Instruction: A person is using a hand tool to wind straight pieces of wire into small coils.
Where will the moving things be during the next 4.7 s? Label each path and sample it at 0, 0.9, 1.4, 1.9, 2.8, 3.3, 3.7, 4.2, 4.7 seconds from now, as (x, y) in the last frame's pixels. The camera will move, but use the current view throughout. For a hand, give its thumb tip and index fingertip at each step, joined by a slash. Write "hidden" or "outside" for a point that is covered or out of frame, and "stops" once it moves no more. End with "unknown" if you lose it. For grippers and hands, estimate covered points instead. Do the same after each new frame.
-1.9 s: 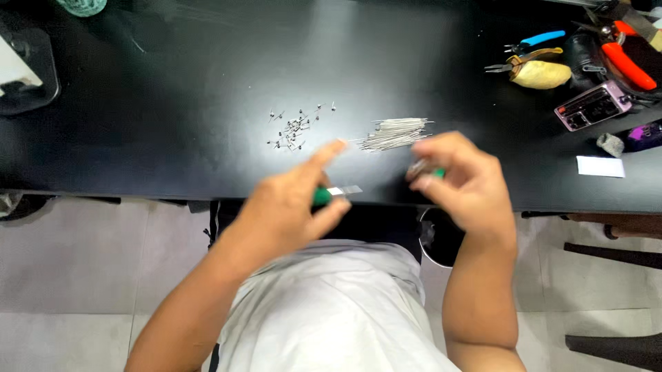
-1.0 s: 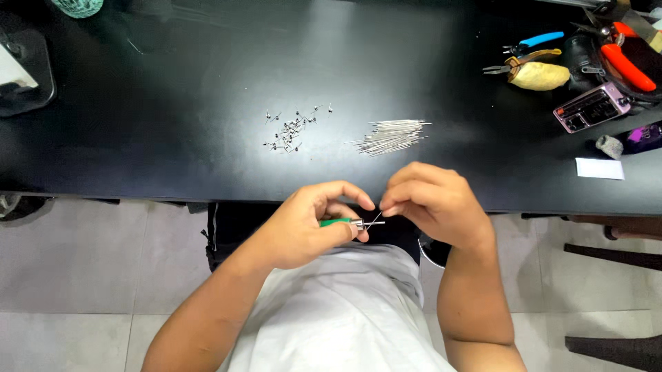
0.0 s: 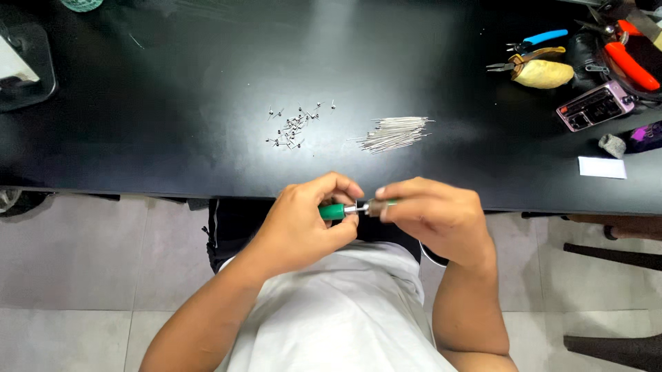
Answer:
green-handled mandrel tool with thin metal rod: (337, 211) (351, 215) (348, 215) (339, 208) (343, 218) (345, 225) (339, 208) (349, 215) (351, 220)
green-handled winding tool with brown metal head: (380, 208) (377, 213) (375, 213) (383, 206) hidden hidden (393, 207) (384, 215) (379, 220)
thin silver wire piece: (357, 203) (359, 214) (356, 217) (354, 206) hidden hidden hidden hidden hidden
thin silver wire piece: hidden hidden hidden hidden (384, 203) (374, 208) (353, 184) (369, 200) (366, 219)
left hand: (352, 218)/(355, 197) (340, 209)/(364, 203) (339, 216)/(352, 211) (345, 220)/(359, 162) (357, 224)/(372, 205) (360, 234)/(376, 219) (355, 219)/(358, 196) (357, 223)/(357, 204) (347, 220)/(371, 192)
right hand: (386, 208)/(385, 210) (388, 190)/(396, 233) (385, 203)/(375, 196) (385, 207)/(376, 198) (392, 180)/(398, 183) (383, 200)/(383, 201) (389, 212)/(389, 200) (383, 208)/(380, 215) (388, 207)/(393, 235)

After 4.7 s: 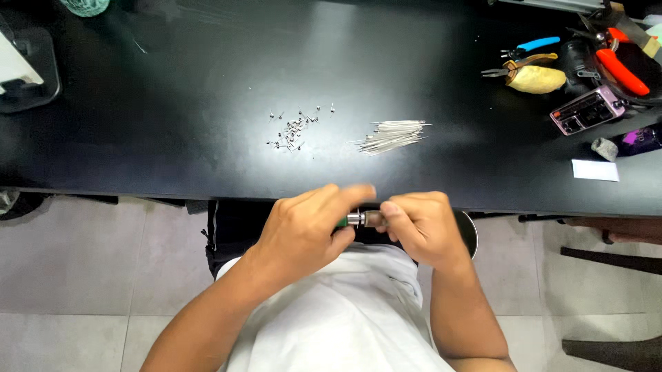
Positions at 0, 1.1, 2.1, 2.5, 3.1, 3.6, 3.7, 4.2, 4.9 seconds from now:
green-handled mandrel tool with thin metal rod: (348, 219) (335, 202) (325, 211) (342, 230) (345, 235) (334, 213) (336, 216) (351, 223) (349, 219)
green-handled winding tool with brown metal head: (375, 219) (401, 189) hidden hidden hidden (389, 209) (381, 211) (380, 223) (372, 218)
thin silver wire piece: (362, 218) (352, 199) hidden hidden hidden hidden hidden hidden hidden
thin silver wire piece: hidden hidden hidden hidden (372, 213) (352, 202) (352, 198) (364, 216) (357, 224)
left hand: (344, 219)/(367, 191) (342, 223)/(351, 156) (345, 211)/(348, 189) (360, 232)/(371, 213) (360, 245)/(375, 228) (348, 224)/(353, 200) (348, 225)/(352, 202) (357, 230)/(362, 204) (341, 221)/(357, 216)
right hand: (384, 205)/(389, 234) (399, 202)/(388, 182) (404, 153)/(404, 154) (404, 168)/(407, 175) (381, 211)/(380, 208) (385, 218)/(387, 208) (384, 218)/(387, 213) (391, 202)/(394, 242) (373, 224)/(369, 218)

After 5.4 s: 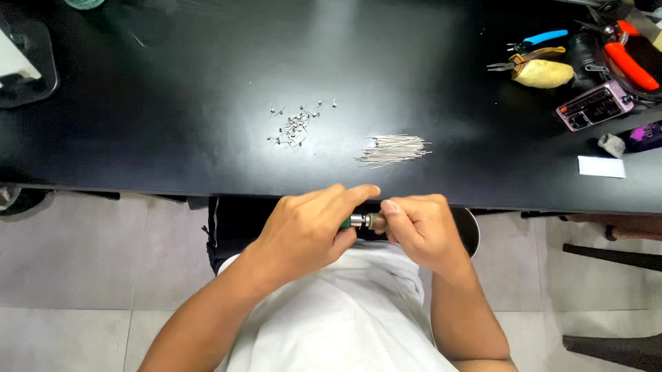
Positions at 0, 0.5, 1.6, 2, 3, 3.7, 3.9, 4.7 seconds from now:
green-handled mandrel tool with thin metal rod: (351, 221) (305, 162) (344, 233) (337, 213) (350, 218) (353, 219) (343, 219) (265, 148)
green-handled winding tool with brown metal head: (378, 221) (445, 153) (411, 193) (397, 209) (374, 217) (377, 218) (375, 218) hidden
thin silver wire piece: hidden hidden (370, 228) (353, 202) (355, 222) (362, 219) (360, 218) hidden
left hand: (345, 218)/(373, 193) (325, 173)/(322, 126) (362, 241)/(377, 228) (351, 227)/(358, 201) (338, 218)/(352, 216) (341, 220)/(361, 210) (344, 226)/(361, 209) (292, 152)/(274, 125)
right hand: (384, 204)/(394, 238) (430, 158)/(423, 131) (375, 212)/(381, 217) (396, 214)/(392, 195) (381, 213)/(372, 197) (388, 197)/(398, 235) (378, 218)/(376, 223) (409, 155)/(404, 142)

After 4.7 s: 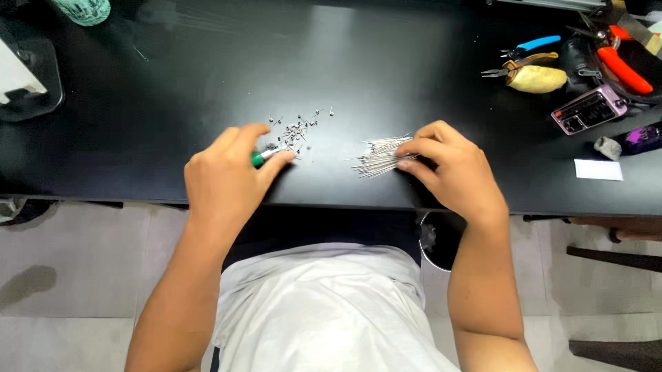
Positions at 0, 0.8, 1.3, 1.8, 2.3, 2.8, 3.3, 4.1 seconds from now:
green-handled mandrel tool with thin metal rod: (263, 157) (345, 235) (344, 234) (335, 213) (338, 224) (348, 224) (343, 224) (348, 227)
green-handled winding tool with brown metal head: hidden hidden hidden (390, 211) (369, 224) (370, 224) stops
thin silver wire piece: hidden (373, 229) (368, 230) (348, 188) (358, 220) (355, 231) (359, 223) (363, 226)
left hand: (290, 160)/(271, 135) (362, 243)/(377, 223) (360, 243)/(374, 230) (351, 223)/(351, 203) (349, 233)/(357, 218) (342, 224)/(352, 219) (344, 230)/(366, 212) (338, 220)/(368, 195)
right hand: (404, 162)/(400, 149) (381, 211)/(387, 217) (377, 213)/(380, 215) (385, 218)/(386, 208) (381, 233)/(379, 240) (371, 238)/(367, 222) (377, 230)/(372, 226) (382, 208)/(378, 246)

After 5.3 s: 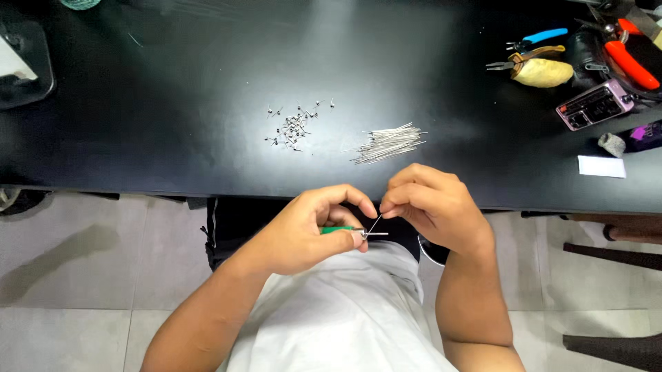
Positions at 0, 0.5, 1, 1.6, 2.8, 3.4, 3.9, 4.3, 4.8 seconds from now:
green-handled mandrel tool with thin metal rod: (343, 230) (335, 216) (333, 216) (344, 220) (338, 218) (267, 152) (307, 194) (334, 216) (337, 219)
green-handled winding tool with brown metal head: hidden (401, 193) (379, 212) (367, 218) (376, 216) hidden hidden hidden hidden
thin silver wire piece: (374, 223) (358, 192) (352, 192) (350, 225) (355, 216) hidden hidden hidden hidden
left hand: (361, 238)/(375, 216) (350, 228)/(363, 207) (347, 226)/(352, 204) (337, 221)/(349, 216) (336, 220)/(360, 181) (294, 150)/(275, 127) (331, 192)/(332, 166) (356, 221)/(366, 206) (353, 224)/(369, 209)
right hand: (382, 206)/(387, 210) (400, 202)/(388, 179) (387, 216)/(383, 220) (376, 214)/(371, 200) (383, 215)/(370, 212) (413, 155)/(412, 143) (401, 142)/(402, 147) (399, 142)/(398, 149) (394, 174)/(396, 185)

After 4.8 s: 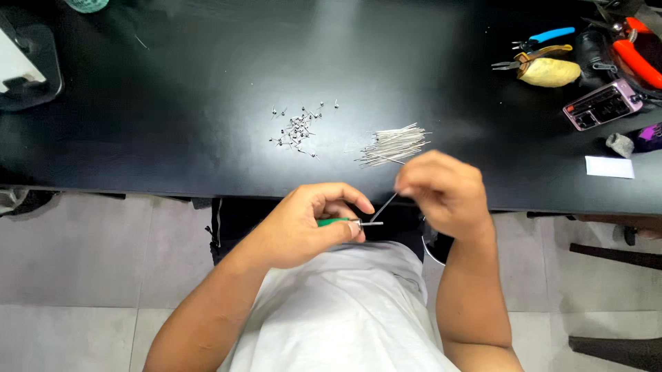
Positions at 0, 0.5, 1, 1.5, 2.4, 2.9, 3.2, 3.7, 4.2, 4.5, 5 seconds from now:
green-handled mandrel tool with thin metal rod: (339, 222) (341, 226) (339, 216) (357, 226) (352, 222) (343, 216) (298, 165) (322, 211) (349, 231) (346, 223) (340, 219)
green-handled winding tool with brown metal head: hidden (413, 187) (383, 213) (382, 225) (376, 219) (377, 216) hidden hidden hidden (408, 189) (382, 214)
thin silver wire piece: (384, 207) (368, 202) (355, 191) (365, 210) (359, 223) (359, 214) hidden hidden hidden hidden hidden
thin silver wire piece: hidden hidden hidden hidden hidden hidden hidden hidden (380, 220) (370, 199) (358, 196)
left hand: (355, 227)/(371, 212) (358, 238)/(372, 221) (353, 226)/(357, 204) (355, 236)/(370, 205) (338, 217)/(355, 217) (343, 221)/(367, 178) (323, 173)/(312, 124) (341, 207)/(346, 183) (366, 237)/(383, 222) (360, 236)/(374, 216) (353, 225)/(359, 206)
right hand: (397, 177)/(399, 188) (390, 199)/(383, 180) (390, 218)/(388, 213) (397, 198)/(400, 244) (385, 207)/(376, 209) (384, 214)/(373, 213) (427, 166)/(421, 140) (402, 144)/(404, 148) (388, 198)/(391, 207) (402, 203)/(392, 173) (390, 218)/(386, 220)

